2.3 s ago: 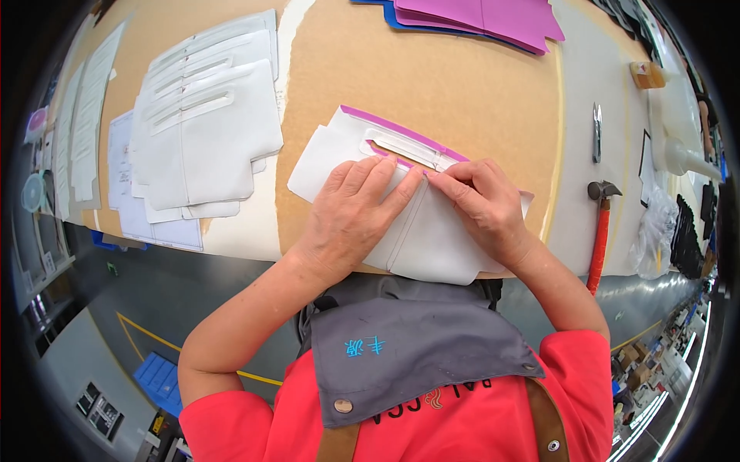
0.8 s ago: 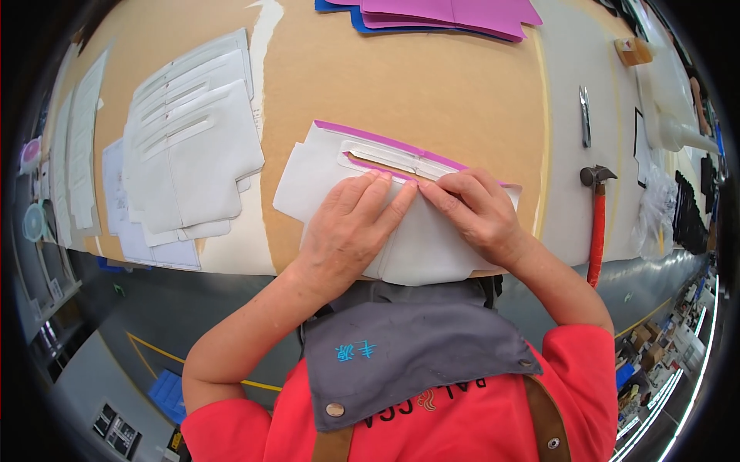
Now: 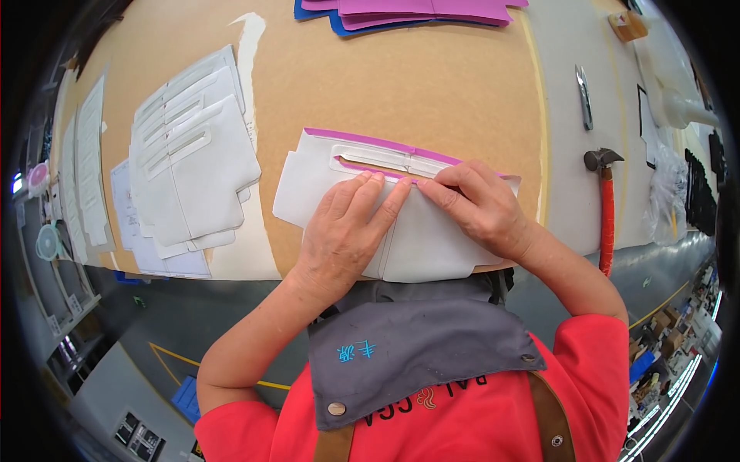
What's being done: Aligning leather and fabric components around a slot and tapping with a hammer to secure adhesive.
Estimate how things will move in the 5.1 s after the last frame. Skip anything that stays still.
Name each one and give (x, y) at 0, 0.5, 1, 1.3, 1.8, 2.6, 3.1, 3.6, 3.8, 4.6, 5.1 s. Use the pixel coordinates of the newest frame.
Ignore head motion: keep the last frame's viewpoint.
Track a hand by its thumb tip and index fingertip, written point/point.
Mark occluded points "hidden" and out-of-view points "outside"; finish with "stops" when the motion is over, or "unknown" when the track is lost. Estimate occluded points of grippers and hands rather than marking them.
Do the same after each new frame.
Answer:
left hand: (373, 217)/(408, 181) (373, 217)/(406, 180) (371, 216)/(413, 179) (373, 216)/(418, 181) (387, 219)/(420, 177) (392, 227)/(421, 185) (408, 228)/(435, 188) (412, 232)/(439, 192) (414, 234)/(439, 195) (423, 240)/(454, 197) unknown
right hand: (448, 204)/(428, 181) (448, 203)/(428, 181) (456, 205)/(438, 181) (454, 205)/(429, 185) (461, 203)/(443, 186) (469, 207)/(450, 188) (471, 205)/(456, 188) (468, 205)/(460, 190) (469, 205)/(468, 197) (483, 219)/(468, 202) (485, 216)/(472, 203)

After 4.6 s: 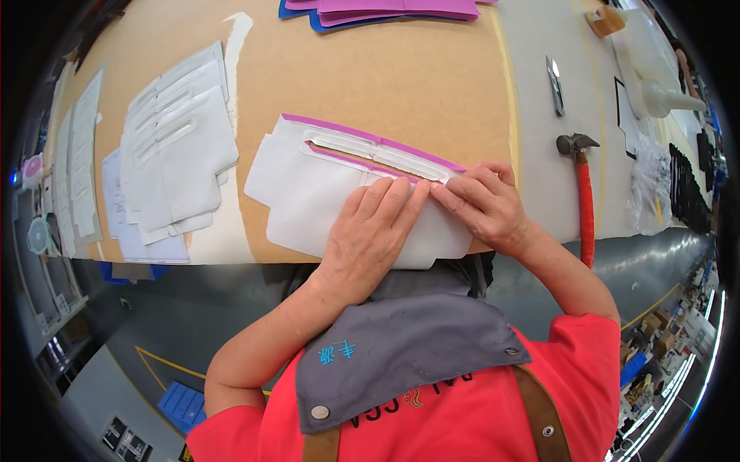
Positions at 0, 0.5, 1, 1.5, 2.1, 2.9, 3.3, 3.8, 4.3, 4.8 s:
white leather panel with pink-edged slot: (363, 196) (363, 196) (364, 196) (362, 198) (362, 198) (354, 170) (386, 148) stops
right hand: (454, 207)/(437, 187) (456, 203)/(441, 189) (460, 207)/(442, 188) (433, 205)/(417, 184) (434, 207)/(415, 184) (409, 133)/(402, 121) (438, 198)/(434, 186) (413, 213)/(387, 186) (382, 197)/(371, 183) (349, 192)/(358, 187)

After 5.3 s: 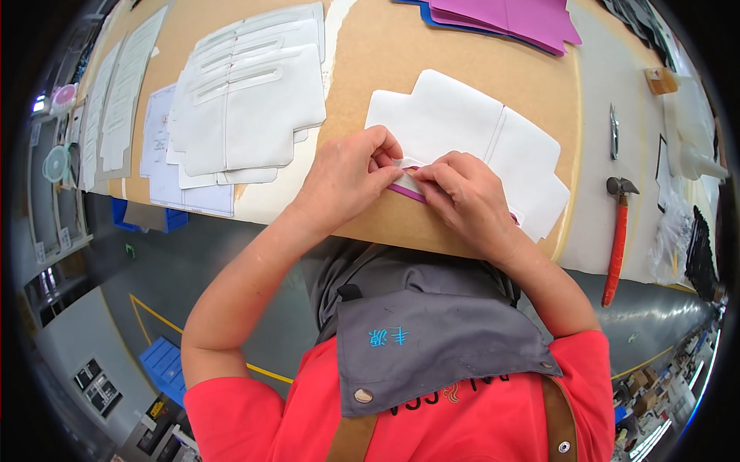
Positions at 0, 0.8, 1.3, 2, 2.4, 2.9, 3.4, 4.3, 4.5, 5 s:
white leather panel with pink-edged slot: (472, 148) (472, 148) (462, 138) (460, 139) (459, 139) (458, 139) (457, 141) (458, 145) stops
left hand: (399, 170)/(390, 160) (395, 166)/(383, 160) (379, 162)/(371, 157) (372, 196)/(398, 164) (382, 206)/(406, 172) (391, 214)/(415, 176) (390, 213)/(421, 178) (407, 223)/(433, 185) (411, 225)/(438, 189) (414, 228)/(441, 193)
right hand: (423, 185)/(426, 179) (426, 198)/(416, 175) (421, 189)/(405, 168) (437, 194)/(415, 167) (445, 196)/(426, 171) (449, 192)/(439, 176) (461, 203)/(443, 184) (471, 210)/(454, 191) (468, 213)/(453, 195) (477, 220)/(461, 199)

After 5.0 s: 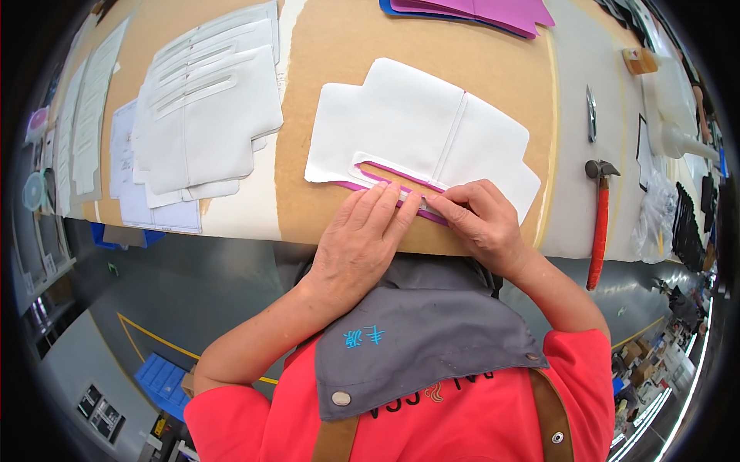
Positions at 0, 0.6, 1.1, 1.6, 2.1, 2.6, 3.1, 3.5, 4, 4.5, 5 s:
left hand: (385, 228)/(411, 191) (379, 230)/(418, 197) (377, 229)/(419, 198) (371, 230)/(420, 201) (370, 231)/(422, 200) (380, 224)/(423, 193) (394, 229)/(429, 197) (404, 232)/(437, 199) (418, 238)/(446, 205) (424, 241)/(452, 208) (427, 242)/(462, 212)
right hand: (451, 215)/(432, 195) (449, 226)/(434, 199) (452, 226)/(436, 199) (451, 224)/(438, 199) (454, 229)/(440, 204) (457, 214)/(442, 195) (464, 219)/(449, 200) (469, 222)/(453, 204) (475, 229)/(462, 206) (484, 234)/(469, 215) (495, 231)/(482, 213)

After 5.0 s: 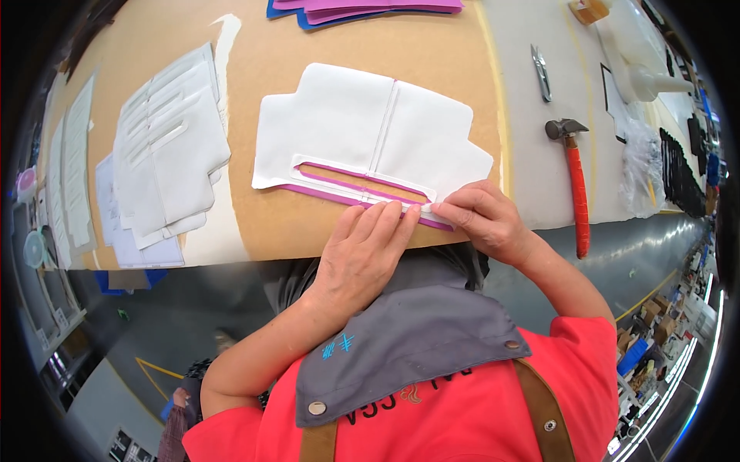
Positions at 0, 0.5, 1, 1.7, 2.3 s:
white leather panel with pink-edged slot: (373, 140) (376, 129) (377, 125) (378, 125) (382, 130)
red-handled hammer: (577, 178) (574, 162) (467, 172) (424, 186) (477, 196)
left hand: (387, 240)/(415, 203) (343, 219)/(362, 189) (358, 215)/(358, 186) stops
right hand: (458, 216)/(437, 201) (567, 172)/(579, 167) (462, 203)/(455, 168) (450, 201)/(415, 169) (489, 213)/(485, 190)

